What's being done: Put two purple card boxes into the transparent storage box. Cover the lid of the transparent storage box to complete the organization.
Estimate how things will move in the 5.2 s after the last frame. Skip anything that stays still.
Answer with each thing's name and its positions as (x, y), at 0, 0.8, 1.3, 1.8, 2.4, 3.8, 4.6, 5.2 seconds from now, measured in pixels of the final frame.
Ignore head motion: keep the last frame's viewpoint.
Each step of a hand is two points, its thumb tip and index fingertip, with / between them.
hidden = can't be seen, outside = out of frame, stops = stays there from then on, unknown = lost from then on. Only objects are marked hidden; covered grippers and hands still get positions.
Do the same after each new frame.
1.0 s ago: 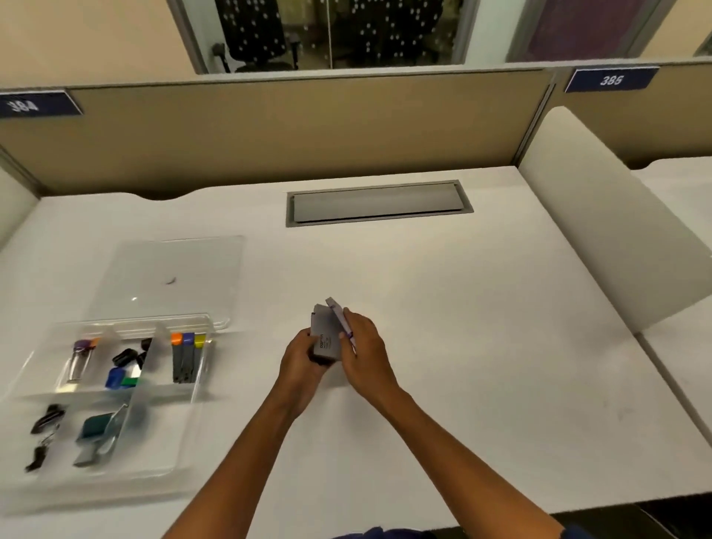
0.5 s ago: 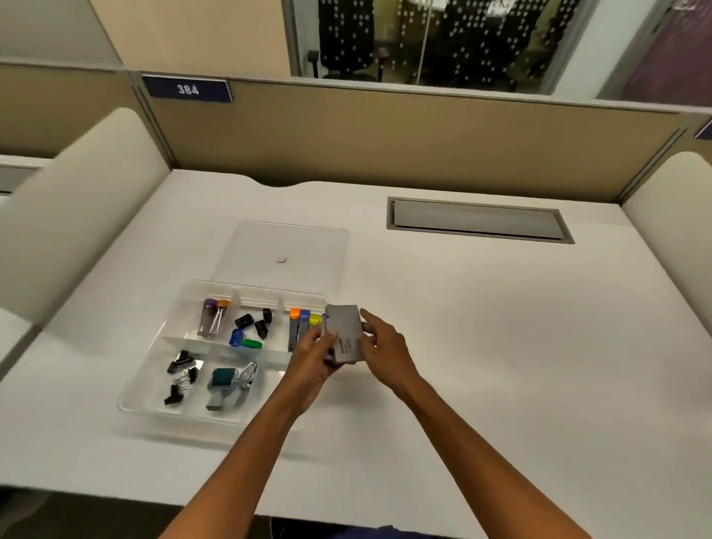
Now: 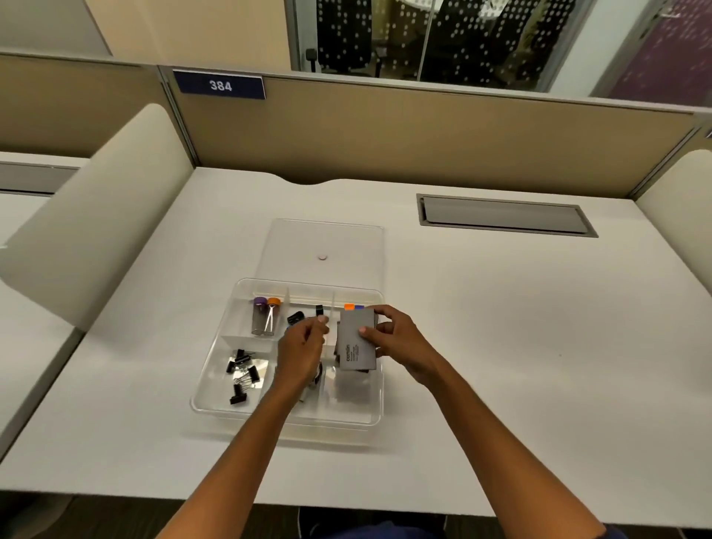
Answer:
stack of grey-purple card boxes: (356, 339) (342, 385) stops
transparent storage box lid: (323, 256) (323, 256) (323, 256) (319, 245) (307, 262) (306, 353) (300, 347) (300, 347)
left hand: (320, 316)/(333, 327) (228, 307)/(224, 304) (250, 262)/(248, 268) (247, 278)/(251, 267) (233, 278)/(236, 273) (246, 272)/(246, 280) (267, 359)/(251, 327) (272, 364)/(252, 328)
right hand: (360, 330)/(362, 313) (370, 314)/(373, 305) (393, 290)/(386, 288) (374, 286)/(374, 276) (380, 286)/(377, 281) (384, 295)/(381, 292) (331, 365)/(363, 331) (329, 367)/(360, 331)

